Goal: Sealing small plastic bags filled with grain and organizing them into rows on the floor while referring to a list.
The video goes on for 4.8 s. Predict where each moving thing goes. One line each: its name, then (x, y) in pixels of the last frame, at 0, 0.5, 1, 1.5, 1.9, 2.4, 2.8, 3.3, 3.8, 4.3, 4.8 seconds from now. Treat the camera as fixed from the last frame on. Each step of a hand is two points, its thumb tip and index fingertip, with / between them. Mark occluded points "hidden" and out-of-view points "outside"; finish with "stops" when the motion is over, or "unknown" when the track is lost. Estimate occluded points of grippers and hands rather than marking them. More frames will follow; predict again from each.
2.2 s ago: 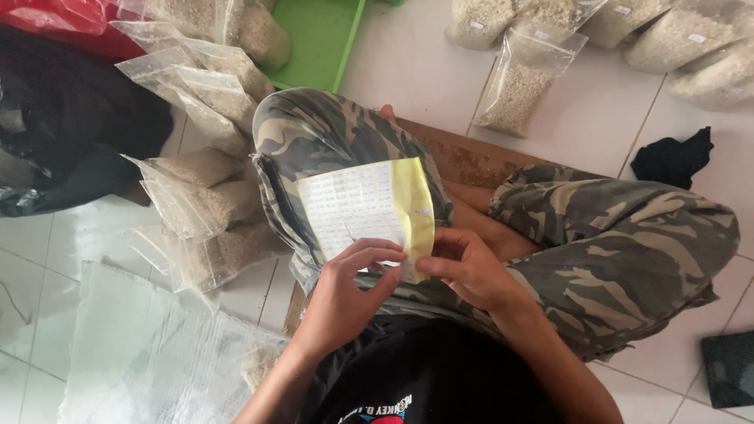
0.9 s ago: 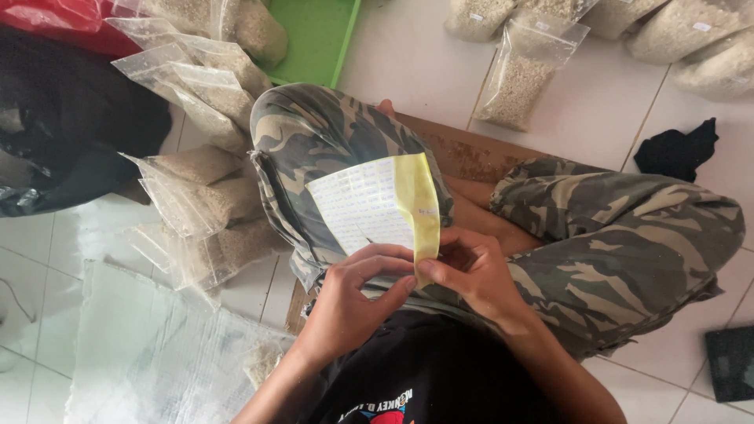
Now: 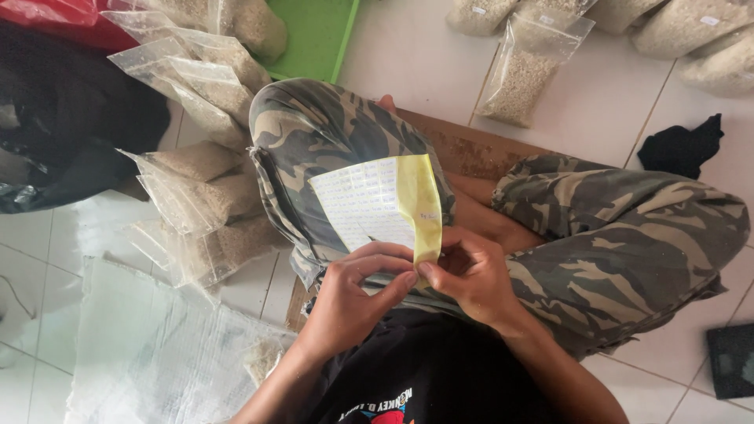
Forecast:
white and yellow label sheet: (381, 211) (382, 211) (395, 206) (363, 223) (341, 221) (340, 200) stops
small white sticker label: hidden hidden (391, 261) (170, 245) (276, 228) (415, 225) (426, 229) (443, 231) (477, 202) (516, 56) (506, 61)
small zip bag of grain: (523, 74) (523, 74) (523, 74) (523, 74) (523, 74) (523, 74) (523, 74) (523, 74) (523, 74) (523, 74) (506, 47)
left hand: (413, 282)/(417, 275) (411, 279)/(414, 278) (386, 265)/(385, 266) (169, 253)/(180, 249) (268, 241)/(269, 238) (410, 227)/(408, 227) (411, 242)/(431, 230) (426, 262)/(448, 233) (482, 175)/(477, 160) (494, 40)/(468, 26) (502, 43)/(478, 29)
right hand: (425, 274)/(423, 252) (428, 274)/(427, 255) (442, 254)/(445, 240) (408, 276)/(388, 236) (408, 236)/(410, 217) (415, 233)/(415, 227) (424, 238)/(429, 228) (443, 238)/(447, 235) (493, 196)/(495, 191) (525, 40)/(530, 42) (511, 42)/(518, 45)

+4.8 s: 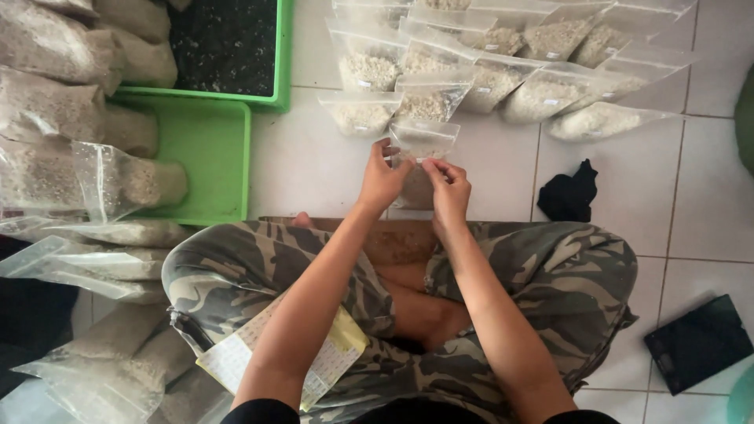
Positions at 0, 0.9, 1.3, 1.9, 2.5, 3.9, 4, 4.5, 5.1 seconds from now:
small white sticker label: (419, 160) (418, 160) (422, 160) hidden hidden (478, 121) (478, 121) hidden hidden
small zip bag of grain: (417, 168) (421, 164) (423, 165) (427, 182) (487, 140) (477, 136) stops
black cloth: (568, 194) (568, 194) (568, 194) (568, 194) (568, 194) (560, 182) (554, 179) (586, 233) (586, 233)
left hand: (413, 160)/(388, 142) (418, 161)/(395, 140) (417, 163)/(395, 144) (398, 151)/(404, 163) (454, 127)/(446, 124) (339, 271)/(331, 257) (315, 307)/(307, 292) (236, 334)/(218, 324) (224, 297)/(189, 278)
right hand: (421, 160)/(428, 159) (422, 162)/(429, 159) (429, 157)/(455, 153) (458, 160)/(460, 156) (512, 135)/(518, 131) (533, 180)/(532, 161) (525, 195)/(527, 175) (517, 180)/(510, 178) (404, 271)/(394, 258)

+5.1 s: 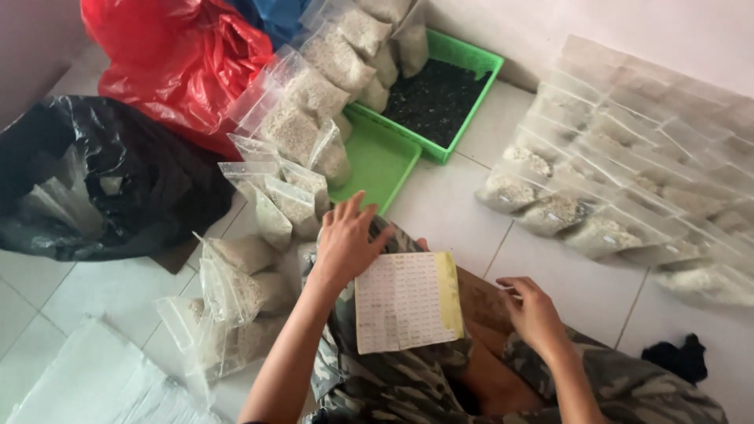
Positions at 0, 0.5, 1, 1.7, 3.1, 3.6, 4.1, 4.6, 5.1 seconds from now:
white and yellow label sheet: (408, 302) (411, 298) (395, 311) (385, 310) stops
small zip bag of grain: (330, 153) (330, 153) (330, 153) (330, 153) (425, 104) (428, 110) (418, 108) stops
left hand: (389, 229)/(371, 207) (377, 276)/(372, 233) (350, 284)/(342, 283) (327, 244)/(318, 237) (402, 59)/(404, 62) (395, 63)/(407, 66) (390, 65)/(407, 79) stops
right hand: (504, 297)/(500, 284) (449, 287)/(450, 280) (443, 314)/(438, 310) (449, 318)/(446, 307) (463, 86)/(465, 70) (450, 76)/(444, 78) (448, 66)/(444, 44) (428, 68)/(426, 57) (427, 71)/(422, 46)

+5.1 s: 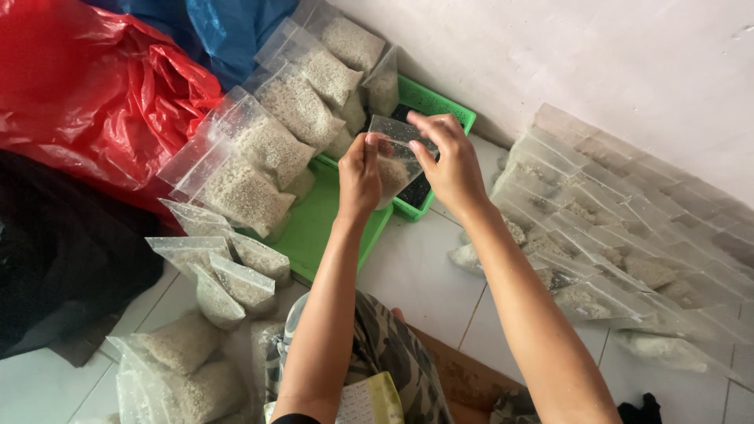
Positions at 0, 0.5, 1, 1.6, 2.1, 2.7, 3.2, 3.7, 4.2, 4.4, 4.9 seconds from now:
left hand: (372, 134)/(391, 142) (373, 134)/(392, 138) (379, 137)/(396, 142) (383, 140)/(398, 153) (372, 135)/(390, 149) (369, 134)/(386, 152) (372, 136)/(387, 153) (377, 137)/(387, 153) (376, 135)/(385, 149) (380, 135)/(388, 149) (382, 148)/(389, 149)
right hand: (412, 142)/(409, 117) (409, 140)/(401, 122) (406, 155)/(407, 137) (413, 170)/(404, 143) (411, 172)/(398, 154) (423, 170)/(422, 170) (424, 171)/(429, 167) (424, 174)/(438, 164) (441, 156)/(453, 155) (427, 157)/(436, 157) (407, 155)/(403, 114)

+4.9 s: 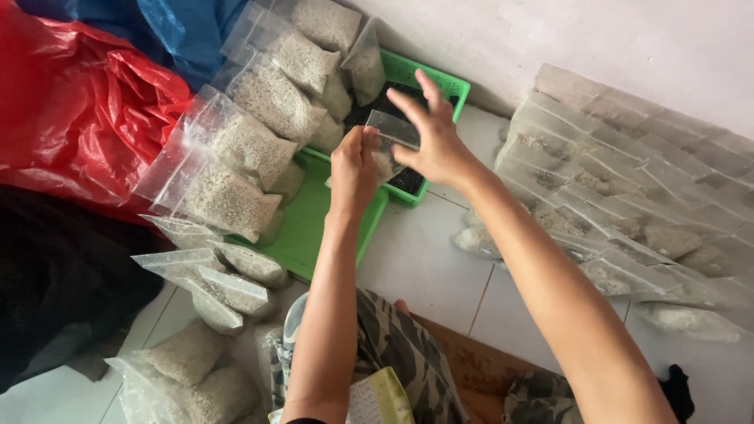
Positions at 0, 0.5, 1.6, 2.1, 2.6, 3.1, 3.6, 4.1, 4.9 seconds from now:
small zip bag of grain: (384, 151) (387, 151) (399, 157) (395, 153) (387, 148) (445, 192) (584, 328) (602, 347) (580, 357)
left hand: (369, 139)/(377, 140) (362, 128)/(379, 139) (380, 130)/(395, 140) (374, 127)/(390, 138) (365, 122)/(380, 134) (424, 159)/(437, 174) (579, 272)/(589, 285) (633, 412)/(601, 332) (614, 398)/(564, 345)
right hand: (397, 144)/(389, 100) (413, 137)/(405, 115) (411, 141)/(403, 131) (434, 165)/(436, 162) (417, 151)/(420, 109) (462, 179)/(499, 148) (568, 326)/(570, 286) (579, 380)/(580, 349) (713, 359)/(705, 349)

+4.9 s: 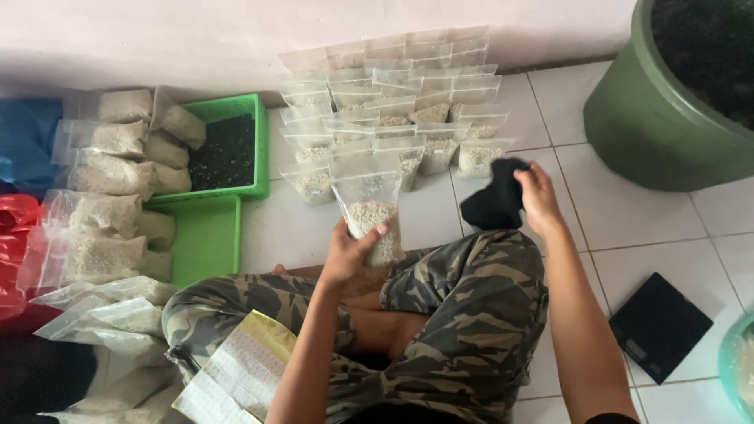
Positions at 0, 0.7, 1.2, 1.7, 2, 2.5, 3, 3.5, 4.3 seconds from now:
small zip bag of grain: (371, 218) (380, 224) (395, 238) (390, 203) (388, 204) (398, 211) (411, 187) (417, 196) (430, 237)
black cloth: (496, 198) (428, 246) (405, 201) (407, 234) (410, 236) (420, 239) (422, 243) (426, 266) (435, 208)
left hand: (392, 228)/(373, 220) (372, 220)/(374, 208) (377, 218)/(398, 210) (360, 201)/(373, 195) (357, 207)/(378, 187) (382, 208)/(388, 184) (397, 181)/(400, 170) (403, 188)/(411, 173) (418, 233)/(410, 220)
right hand: (514, 173)/(511, 171) (434, 262)/(429, 244) (401, 228)/(387, 204) (393, 272)/(395, 245) (410, 245)/(423, 214) (420, 198)/(421, 182) (399, 250)/(432, 216) (453, 249)/(440, 233) (469, 202)/(446, 194)

